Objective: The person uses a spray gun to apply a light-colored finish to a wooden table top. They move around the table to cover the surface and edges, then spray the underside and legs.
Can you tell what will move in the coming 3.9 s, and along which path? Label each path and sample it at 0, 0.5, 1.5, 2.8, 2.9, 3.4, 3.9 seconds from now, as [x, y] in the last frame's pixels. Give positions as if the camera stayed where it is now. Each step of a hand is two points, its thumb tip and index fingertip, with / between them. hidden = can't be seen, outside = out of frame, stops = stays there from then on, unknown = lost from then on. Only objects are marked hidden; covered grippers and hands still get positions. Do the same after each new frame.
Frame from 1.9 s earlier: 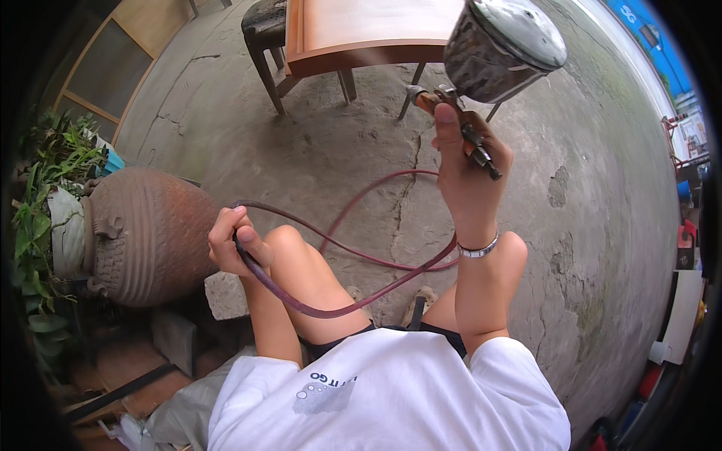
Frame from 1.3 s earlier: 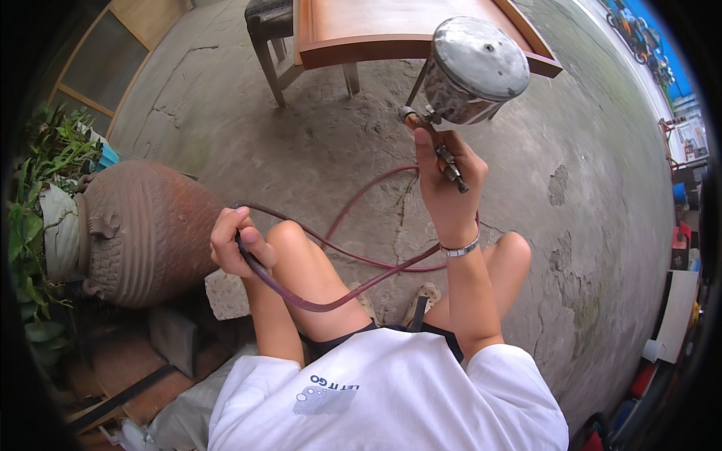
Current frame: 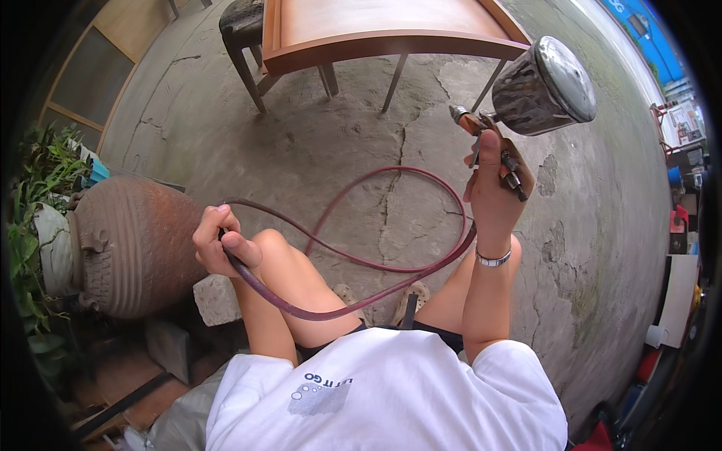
metal spray gun with paint cup: [521, 109] [345, 82] [467, 45] [382, 85] [338, 102] [528, 103] [629, 136]
red air hose: [363, 302] [289, 303] [324, 295] [352, 304] [342, 307] [389, 290] [443, 266]
left hand: [228, 235]/[221, 206] [187, 254]/[183, 226] [220, 238]/[212, 211] [248, 262]/[237, 228] [240, 264]/[230, 231] [290, 242]/[271, 214] [361, 226]/[331, 206]
right hand: [484, 129]/[475, 131] [306, 141]/[319, 140] [420, 72]/[424, 84] [345, 141]/[351, 136] [310, 162]/[319, 157] [493, 121]/[490, 124] [606, 127]/[598, 124]

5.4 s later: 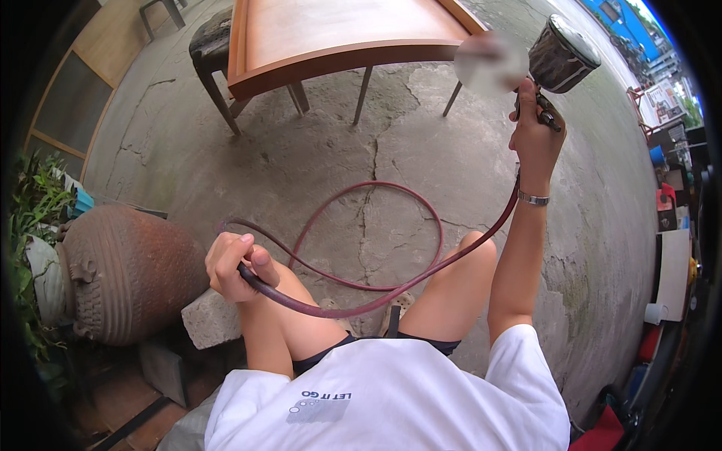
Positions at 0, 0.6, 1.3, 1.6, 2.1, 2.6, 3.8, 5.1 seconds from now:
metal spray gun with paint cup: [551, 73] [587, 138] [534, 168] [525, 170] [636, 208] hidden hidden hidden
red air hose: [388, 297] [417, 232] [383, 254] [378, 255] [427, 337] hidden hidden [640, 378]
left hand: [261, 249]/[241, 237] [317, 216]/[314, 205] [310, 246]/[323, 230] [314, 243]/[322, 241] [308, 327]/[323, 292] unknown
right hand: [521, 78]/[511, 96] [577, 135]/[562, 132] [520, 180]/[506, 177] [506, 187]/[497, 179] [613, 231]/[595, 211] unknown

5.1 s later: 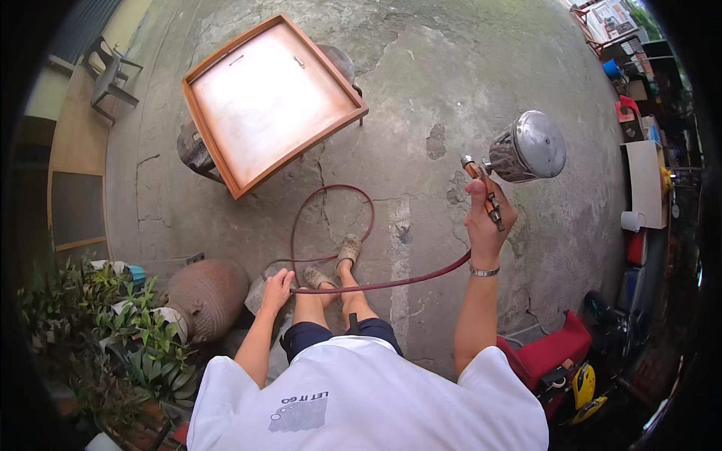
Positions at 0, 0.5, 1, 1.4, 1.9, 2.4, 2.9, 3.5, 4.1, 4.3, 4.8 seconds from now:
metal spray gun with paint cup: [508, 161] [474, 128] [428, 115] [368, 145] [418, 106] [376, 135] [322, 168] [258, 207] [324, 157] [351, 143] [406, 109]
red air hose: [381, 285] [374, 255] [337, 239] [300, 263] [326, 226] [305, 251] [268, 273] [240, 292] [270, 267] [285, 256] [314, 223]
left hand: [292, 272]/[287, 281] [302, 266]/[297, 271] [272, 253]/[264, 262] [240, 253]/[232, 264] [265, 247]/[255, 258] [242, 252]/[234, 263] [222, 253]/[218, 265] [211, 257]/[210, 271] [230, 252]/[224, 264] [237, 249]/[230, 259] [252, 240]/[243, 251]
right hand: [472, 181]/[473, 177] [454, 140]/[453, 140] [412, 124]/[415, 129] [354, 161]/[356, 170] [400, 116]/[404, 119] [359, 149]/[363, 154] [305, 184]/[315, 194] [243, 227]/[253, 229] [309, 174]/[316, 177] [335, 157]/[341, 161] [388, 118]/[392, 124]

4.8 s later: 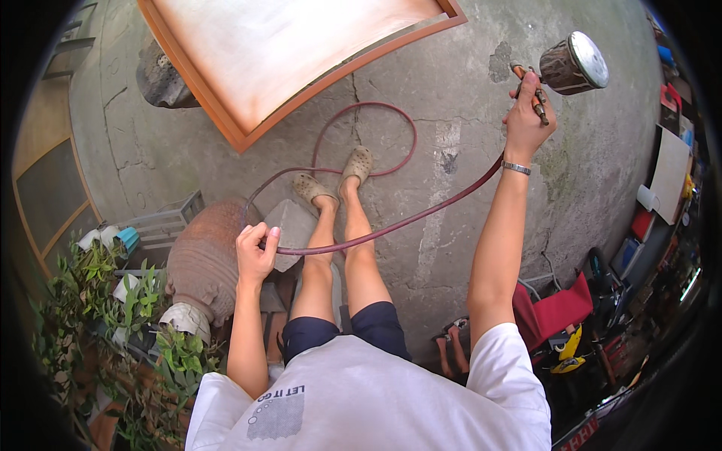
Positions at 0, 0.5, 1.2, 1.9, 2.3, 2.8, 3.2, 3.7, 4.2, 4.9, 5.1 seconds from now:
metal spray gun with paint cup: [556, 72] [512, 75] [520, 49] [504, 80] [559, 71] [438, 114] [352, 154] [297, 171] [390, 111] [340, 107] [406, 73]
red air hose: [393, 228] [395, 257] [384, 250] [369, 265] [385, 229] [322, 287] [289, 307] [275, 316] [286, 300] [284, 301] [307, 289]
left hand: [276, 228]/[265, 244] [270, 225]/[259, 243] [264, 230]/[254, 248] [260, 243]/[249, 258] [267, 233]/[258, 248] [232, 240]/[229, 254] [220, 250]/[219, 265] [219, 254]/[218, 268] [221, 251]/[219, 265] [222, 246]/[220, 260] [230, 241]/[226, 255]
right hand: [528, 74]/[519, 75] [490, 94]/[477, 99] [492, 60]/[484, 64] [475, 98]/[471, 100] [529, 67]/[518, 70] [404, 139]/[406, 136] [322, 189]/[332, 187] [276, 209]/[290, 207] [352, 141]/[359, 137] [308, 141]/[324, 147] [370, 98]/[378, 109]

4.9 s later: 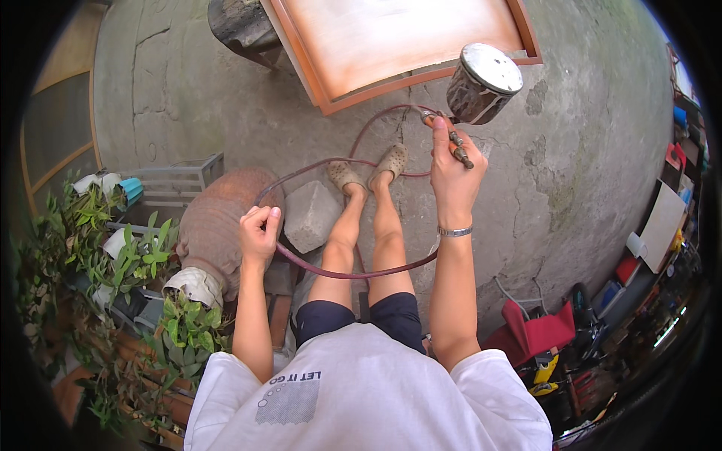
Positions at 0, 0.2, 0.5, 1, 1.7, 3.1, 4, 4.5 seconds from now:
metal spray gun with paint cup: [470, 103] [522, 96] [568, 93] [601, 114] [609, 130] [417, 165] [517, 131] [581, 125]
red air hose: [357, 275] [389, 264] [437, 242] [469, 234] [465, 218] [342, 293] [383, 263] [449, 224]
left hand: [277, 208]/[268, 223] [291, 203]/[279, 219] [314, 197]/[299, 214] [335, 192]/[318, 210] [341, 204]/[327, 219] [277, 222]/[266, 237] [292, 216]/[279, 231] [323, 208]/[309, 222]
right hand: [437, 121]/[438, 131] [494, 105]/[486, 114] [548, 92]/[535, 98] [583, 111]/[568, 112] [590, 118]/[578, 115] [387, 193]/[391, 194] [493, 139]/[484, 134] [567, 120]/[551, 117]

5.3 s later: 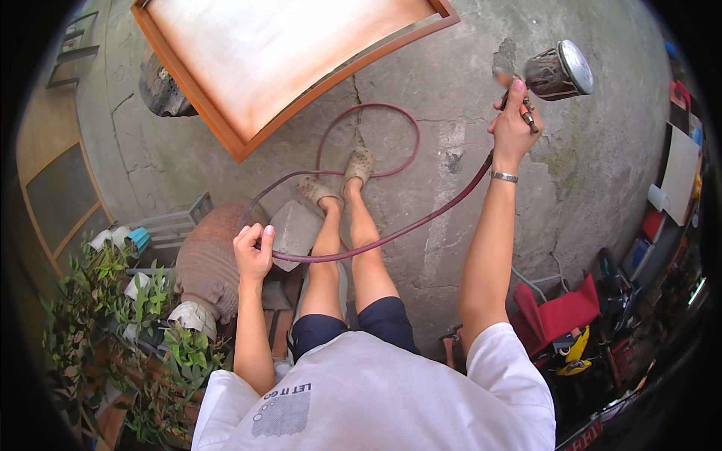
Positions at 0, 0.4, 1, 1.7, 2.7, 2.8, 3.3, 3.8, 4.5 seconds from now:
metal spray gun with paint cup: [541, 81] [520, 94] [363, 166] [352, 148] [493, 49] [453, 66] [269, 177] [355, 104] [574, 74]
red air hose: [390, 237] [363, 256] [296, 307] [288, 306] [335, 268] [321, 278] [259, 311] [280, 293] [359, 227]
left hand: [269, 227]/[260, 244] [253, 237]/[245, 253] [227, 253]/[224, 267] [225, 251]/[222, 264] [250, 231]/[241, 246] [239, 231]/[231, 246] [215, 235]/[211, 249] [222, 228]/[215, 242] [248, 218]/[237, 231]
right hand: [519, 82]/[503, 85] [494, 96]/[480, 94] [333, 196]/[340, 192] [323, 181]/[332, 176] [460, 62]/[455, 72] [420, 86]/[418, 95] [251, 219]/[266, 222] [319, 138]/[333, 140] [543, 61]/[529, 63]

